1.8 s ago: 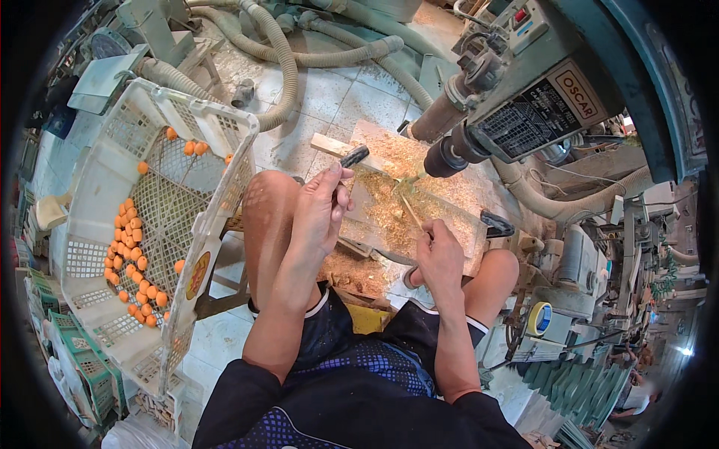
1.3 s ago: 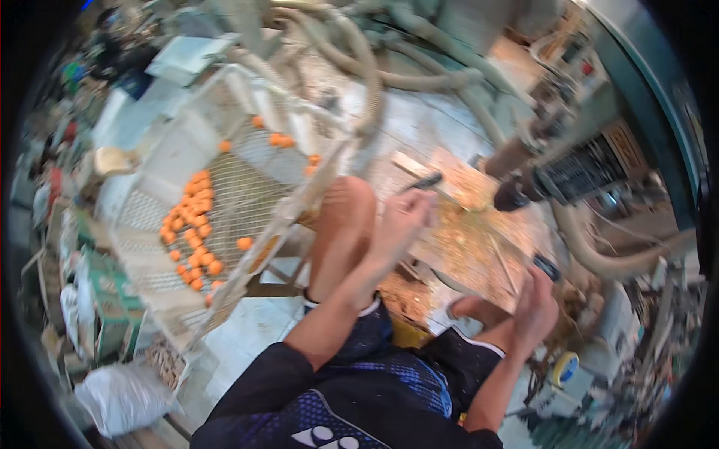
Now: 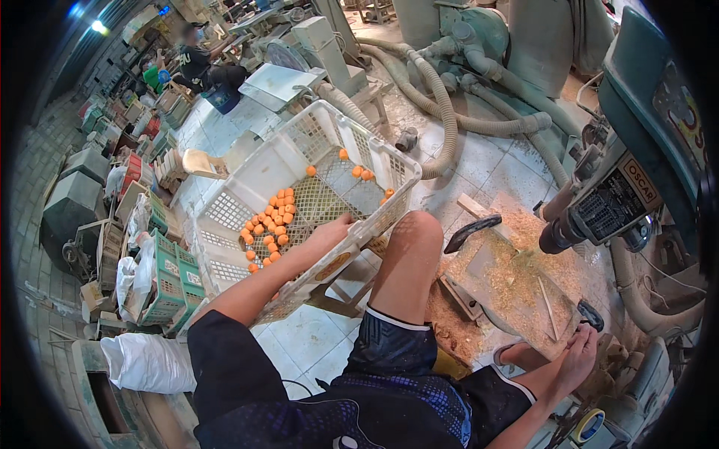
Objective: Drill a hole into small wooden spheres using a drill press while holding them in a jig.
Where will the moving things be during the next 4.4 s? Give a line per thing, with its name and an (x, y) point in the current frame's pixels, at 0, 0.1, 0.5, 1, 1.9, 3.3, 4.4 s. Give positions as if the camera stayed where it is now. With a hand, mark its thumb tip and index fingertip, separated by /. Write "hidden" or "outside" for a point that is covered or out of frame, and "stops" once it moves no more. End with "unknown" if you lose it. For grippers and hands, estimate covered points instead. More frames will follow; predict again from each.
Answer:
orange wooden sphere: hidden hidden hidden hidden (502, 253) (519, 258) (521, 254)
left hand: (351, 242)/(354, 234) (359, 243)/(365, 234) (361, 238)/(364, 231) (364, 219)/(371, 210) (498, 261)/(500, 246) (513, 264)/(514, 254) (514, 260)/(514, 244)
right hand: (587, 326)/(578, 331) (586, 325)/(576, 332) (585, 325)/(576, 332) (583, 327)/(575, 333) (597, 322)/(592, 318) unknown

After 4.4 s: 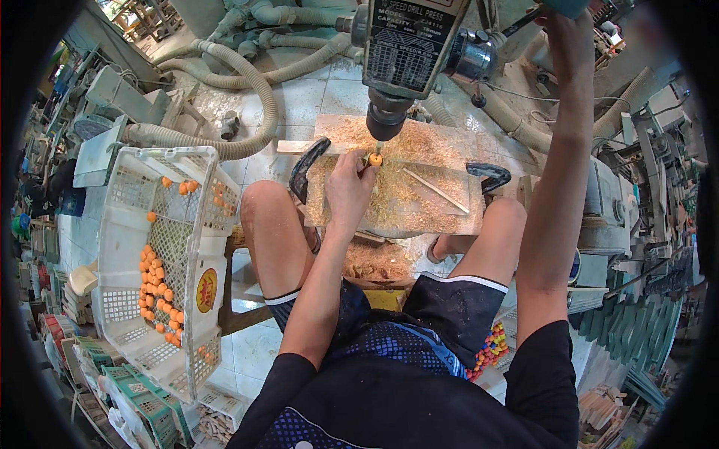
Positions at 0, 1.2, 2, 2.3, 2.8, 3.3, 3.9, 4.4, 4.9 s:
left hand: (372, 169)/(362, 155) (377, 168)/(368, 141) stops

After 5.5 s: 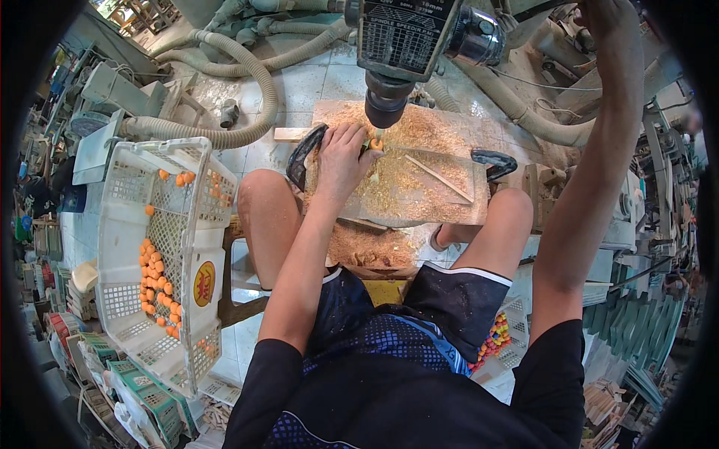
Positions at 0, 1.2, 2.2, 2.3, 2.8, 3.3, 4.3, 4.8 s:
drill press feed lever: (537, 9) (542, 13) (548, 17) (549, 17) (554, 22) (563, 35) (539, 105) (512, 124)

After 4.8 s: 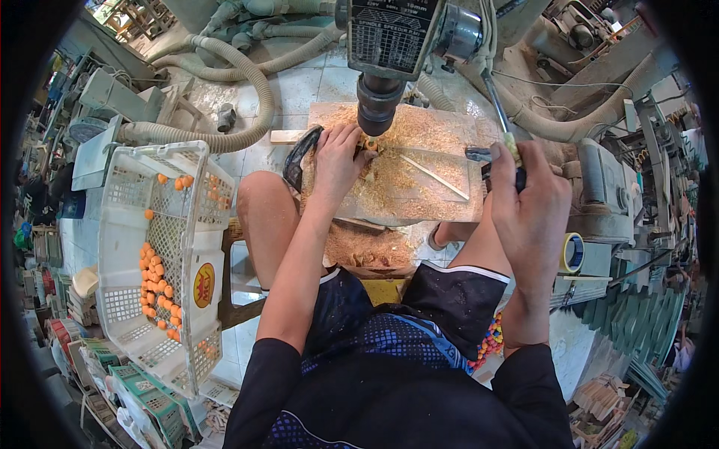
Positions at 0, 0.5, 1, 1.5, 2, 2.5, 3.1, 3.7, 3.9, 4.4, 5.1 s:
orange wooden sphere: (371, 143) (371, 144) (370, 144) (371, 144) (369, 146) (369, 146) (369, 150) (367, 153) (368, 152) (366, 155) (355, 200)
drill press feed lever: (502, 120) (481, 122) (529, 89) (521, 1) (514, 3) outside outside (513, 2) (512, 2) (514, 2) hidden
left hand: (370, 154)/(362, 130) (369, 152)/(361, 130) (368, 153)/(360, 130) (374, 153)/(360, 131) (373, 154)/(357, 129) (373, 153)/(359, 132) (372, 160)/(351, 144) (363, 165)/(355, 149) (367, 166)/(357, 148) (363, 162)/(355, 148) (338, 198)/(356, 192)
right hand: (495, 148)/(504, 157) (470, 146)/(482, 157) (552, 102)/(551, 84) outside outside outside outside outside outside outside (398, 202)/(394, 173)

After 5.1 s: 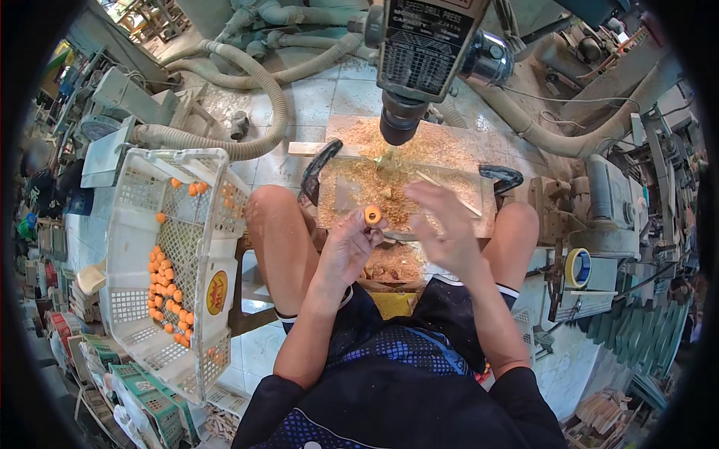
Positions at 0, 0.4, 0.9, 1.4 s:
orange wooden sphere: (372, 214) (417, 216) (454, 213) hidden
left hand: (355, 211)/(373, 207) (378, 224)/(384, 217) (380, 228)/(384, 215) (353, 217)/(362, 205)
right hand: (415, 218)/(413, 190) (408, 223)/(411, 200) (448, 208)/(439, 210) (514, 330)/(510, 336)

